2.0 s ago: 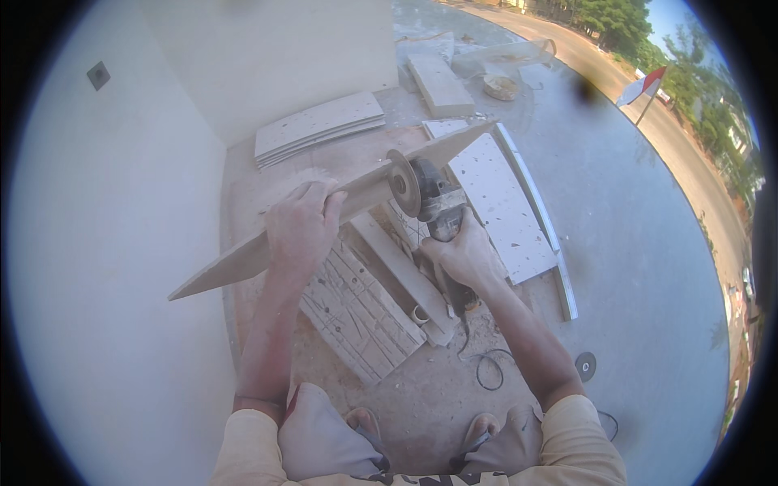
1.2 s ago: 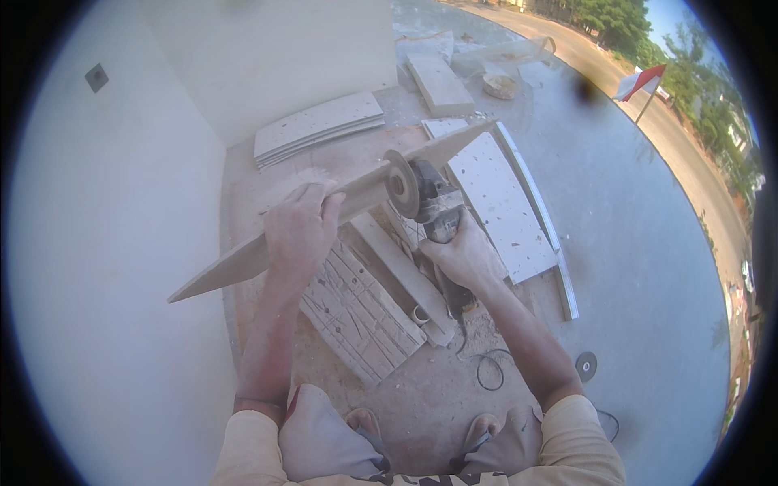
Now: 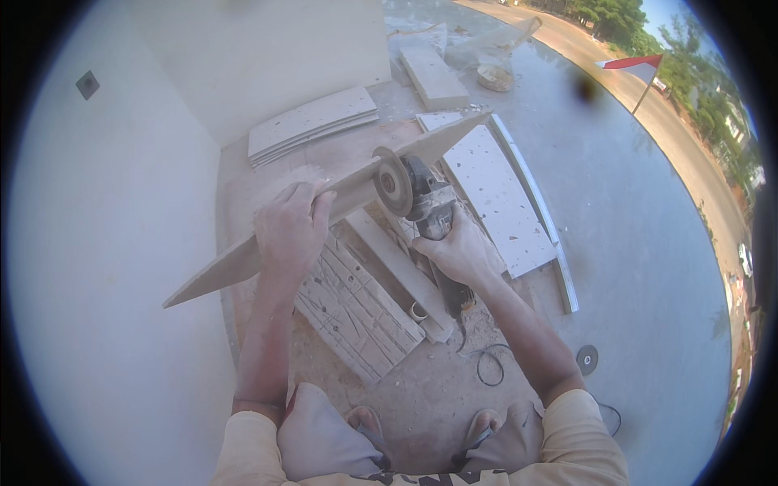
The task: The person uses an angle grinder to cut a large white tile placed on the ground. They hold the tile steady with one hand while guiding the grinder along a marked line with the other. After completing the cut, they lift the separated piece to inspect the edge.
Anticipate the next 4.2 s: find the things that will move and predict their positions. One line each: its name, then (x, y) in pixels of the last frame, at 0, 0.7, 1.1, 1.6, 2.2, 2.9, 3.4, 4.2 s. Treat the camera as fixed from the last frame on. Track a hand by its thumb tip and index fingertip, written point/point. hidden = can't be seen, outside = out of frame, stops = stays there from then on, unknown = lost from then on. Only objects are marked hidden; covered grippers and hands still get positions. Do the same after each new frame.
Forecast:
large white speckled tile: (338, 199) (338, 200) (339, 198) (338, 198) (339, 198) (373, 272) (377, 276) (373, 282)
angle grinder: (432, 208) (431, 209) (434, 208) (437, 209) (440, 211) (524, 332) (533, 345) (483, 312)
left hand: (328, 193)/(321, 185) (329, 193)/(322, 187) (329, 194)/(322, 189) (331, 196)/(323, 191) (331, 199)/(322, 194) (403, 331)/(402, 323) (407, 351)/(411, 343) (413, 352)/(416, 342)
right hand: (420, 243)/(447, 211) (419, 242)/(445, 215) (424, 240)/(449, 213) (428, 240)/(451, 211) (429, 242)/(455, 211) (509, 354)/(524, 329) (519, 364)/(530, 338) (484, 335)/(496, 309)

